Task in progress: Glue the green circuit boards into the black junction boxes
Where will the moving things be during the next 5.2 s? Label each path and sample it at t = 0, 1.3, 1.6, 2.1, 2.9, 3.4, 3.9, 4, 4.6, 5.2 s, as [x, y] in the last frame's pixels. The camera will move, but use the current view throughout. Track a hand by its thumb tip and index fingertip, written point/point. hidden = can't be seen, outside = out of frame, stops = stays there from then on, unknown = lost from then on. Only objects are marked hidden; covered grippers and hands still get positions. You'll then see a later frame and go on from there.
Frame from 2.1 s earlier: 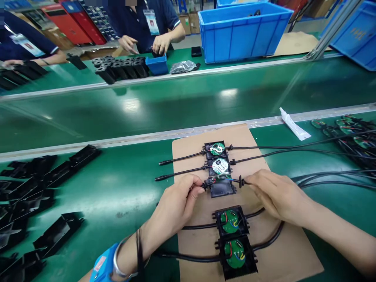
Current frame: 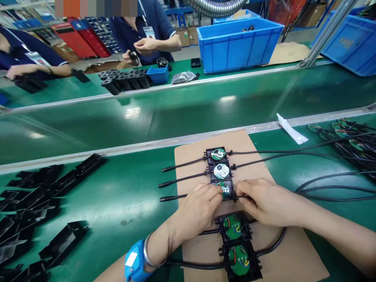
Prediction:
black junction box with wired green circuit board: [224, 190] [225, 189] [224, 197] stops
left hand: [215, 201]/[224, 203] [216, 208]/[232, 190] [206, 183]/[213, 176] [207, 173]/[207, 173] [207, 173]/[209, 172] [202, 174]/[207, 174] [200, 179]/[210, 169] [201, 183]/[212, 168] [218, 176]/[220, 178] [214, 177]/[224, 173]
right hand: [245, 198]/[244, 201] [243, 187]/[236, 193] [243, 173]/[236, 171] [243, 176]/[241, 182] [227, 179]/[226, 179] [225, 179]/[222, 178] [225, 180]/[222, 178] [225, 180]/[222, 178] [234, 176]/[234, 178] [236, 169]/[236, 173]

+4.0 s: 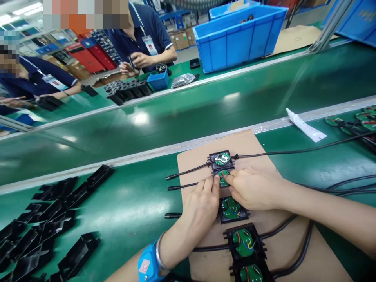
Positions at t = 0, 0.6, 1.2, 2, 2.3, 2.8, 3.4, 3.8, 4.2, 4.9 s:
left hand: [206, 191]/[217, 175] [224, 184]/[226, 185] [220, 184]/[230, 179] [221, 186]/[235, 179] [210, 183]/[212, 182] [208, 172]/[210, 169] [210, 160]/[208, 161] [211, 161]/[208, 162] [206, 163]/[211, 162] [207, 167]/[210, 167]
right hand: [232, 187]/[229, 184] [241, 182]/[241, 185] [243, 174]/[244, 178] [242, 172]/[240, 179] [234, 188]/[226, 181] [233, 174]/[228, 171] [238, 162]/[238, 164] [232, 162]/[231, 163] [229, 166]/[228, 169] [230, 169]/[228, 171]

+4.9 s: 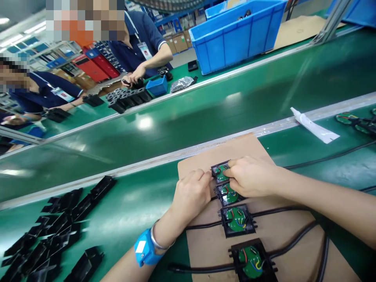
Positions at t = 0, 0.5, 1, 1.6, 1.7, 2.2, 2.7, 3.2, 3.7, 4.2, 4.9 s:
black junction box with wired green circuit board: [221, 172] [219, 174] [227, 171] [229, 171] [229, 170] [229, 170] [227, 170] [225, 171] [224, 171] [223, 169] [222, 167]
black junction box with wired green circuit board: [228, 193] [228, 193] [228, 193] [228, 193] [228, 193] [228, 193] [228, 193] [228, 193] [228, 193] [231, 189] [236, 184]
black junction box with wired green circuit board: [237, 219] [237, 219] [237, 219] [237, 219] [237, 219] [237, 219] [237, 219] [237, 219] [237, 219] [237, 219] [238, 191]
black junction box with wired green circuit board: [251, 262] [251, 262] [251, 262] [251, 262] [251, 262] [251, 262] [251, 262] [251, 262] [251, 262] [251, 262] [242, 209]
black junction box with wired green circuit board: outside outside outside outside outside outside outside outside outside outside [243, 217]
left hand: [208, 177]/[211, 177] [207, 182]/[210, 185] [220, 179]/[222, 177] [220, 181]/[228, 179] [220, 181]/[228, 176] [221, 182]/[232, 171] [218, 184]/[223, 181] [209, 178]/[215, 175] [210, 179]/[212, 178] [209, 177]/[212, 180] [202, 235]/[204, 220]
right hand: [233, 179]/[231, 180] [233, 180]/[232, 182] [243, 181]/[230, 176] [239, 165]/[240, 170] [240, 165]/[241, 169] [238, 166]/[236, 168] [235, 173]/[229, 165] [229, 175]/[226, 168] [229, 171]/[225, 173] [217, 188]/[222, 185] [291, 216]/[281, 203]

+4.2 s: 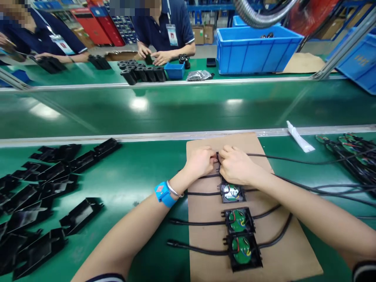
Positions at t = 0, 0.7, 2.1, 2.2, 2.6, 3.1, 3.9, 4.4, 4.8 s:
black junction box with wired green circuit board: [220, 158] [237, 166] [191, 99] [185, 103] [143, 102] stops
black junction box with wired green circuit board: [234, 173] [241, 174] [192, 108] [187, 111] [139, 111] stops
black junction box with wired green circuit board: [232, 192] [238, 176] [195, 113] [191, 115] [147, 117] stops
black junction box with wired green circuit board: [238, 220] [239, 191] [196, 118] [193, 120] [146, 123] stops
black junction box with wired green circuit board: [243, 250] [242, 200] [196, 121] [191, 124] [141, 125] stops
empty black junction box: [32, 257] [32, 257] [32, 257] [32, 257] [32, 256] [91, 238] [131, 218] [171, 227] [241, 242]
empty black junction box: [81, 215] [81, 215] [81, 215] [81, 215] [81, 215] [81, 215] [117, 204] [158, 208] [234, 221]
empty black junction box: [84, 161] [84, 161] [84, 161] [84, 161] [84, 161] [81, 176] [81, 201] [118, 206] [225, 216]
empty black junction box: [107, 147] [107, 147] [107, 147] [107, 147] [101, 148] [60, 168] [58, 192] [100, 189] [227, 193]
empty black junction box: hidden hidden [57, 187] [57, 187] [57, 187] [57, 187] [57, 187] [118, 160] [230, 159]
left hand: [213, 158]/[215, 161] [205, 195]/[207, 185] [182, 115]/[179, 108] [172, 131]/[170, 122] [40, 253]/[23, 237] [77, 263]/[84, 259] [92, 217]/[77, 205] [108, 169]/[116, 164] [235, 155]/[230, 160]
right hand: [219, 166]/[222, 166] [272, 189]/[267, 181] unknown

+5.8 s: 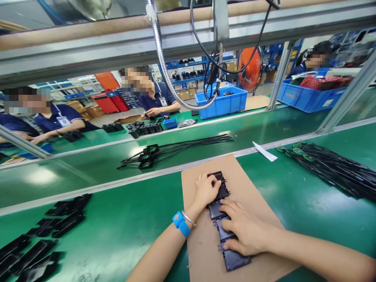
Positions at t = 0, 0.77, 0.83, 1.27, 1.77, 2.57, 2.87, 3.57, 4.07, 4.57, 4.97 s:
empty black junction box: [236, 256] hidden hidden hidden hidden hidden [244, 254] stops
bunch of green circuit boards with black cables: [297, 153] [312, 152] [308, 153] [291, 167] [348, 119] [292, 154] [255, 154] [203, 155] [180, 179] [157, 154] [193, 141]
left hand: [218, 181]/[218, 185] [217, 179]/[212, 180] [216, 177]/[211, 176] [233, 183]/[229, 178] [205, 189]/[202, 182] [324, 171]/[320, 143] [294, 178]/[292, 137] [235, 160]/[246, 145] [211, 191]/[239, 180] [192, 162]/[202, 150] [216, 142]/[215, 125]
right hand: [226, 250]/[226, 232] [303, 158]/[310, 154] [308, 160]/[315, 157] [289, 174]/[297, 170] [357, 132]/[363, 139] [375, 197]/[340, 153] [340, 197]/[324, 177] [272, 172]/[271, 175] [267, 175]/[279, 171] [317, 189]/[317, 188] [250, 192]/[246, 174]

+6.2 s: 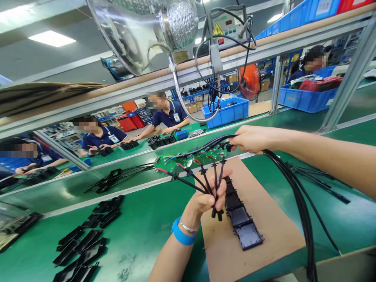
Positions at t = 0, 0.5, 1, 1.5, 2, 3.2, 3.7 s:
bunch of green circuit boards with black cables: [191, 161] [232, 212] [238, 216] stops
round green circuit board with black cables: hidden hidden [231, 191] [224, 186] [222, 173] stops
round green circuit board with black cables: hidden hidden [237, 212] [237, 208] [237, 208] [226, 188] [225, 185]
left hand: [206, 202]/[222, 174] [206, 235]/[213, 216] [214, 234]/[218, 217] [215, 208]/[213, 209] [203, 182]/[205, 186] [216, 190]/[216, 193] [221, 201]/[222, 199]
right hand: [226, 143]/[235, 150] [328, 166]/[319, 163] [239, 200]/[238, 195] [232, 189]/[230, 185] [232, 169]/[234, 173] [237, 180]/[237, 184] [238, 193]/[245, 197]

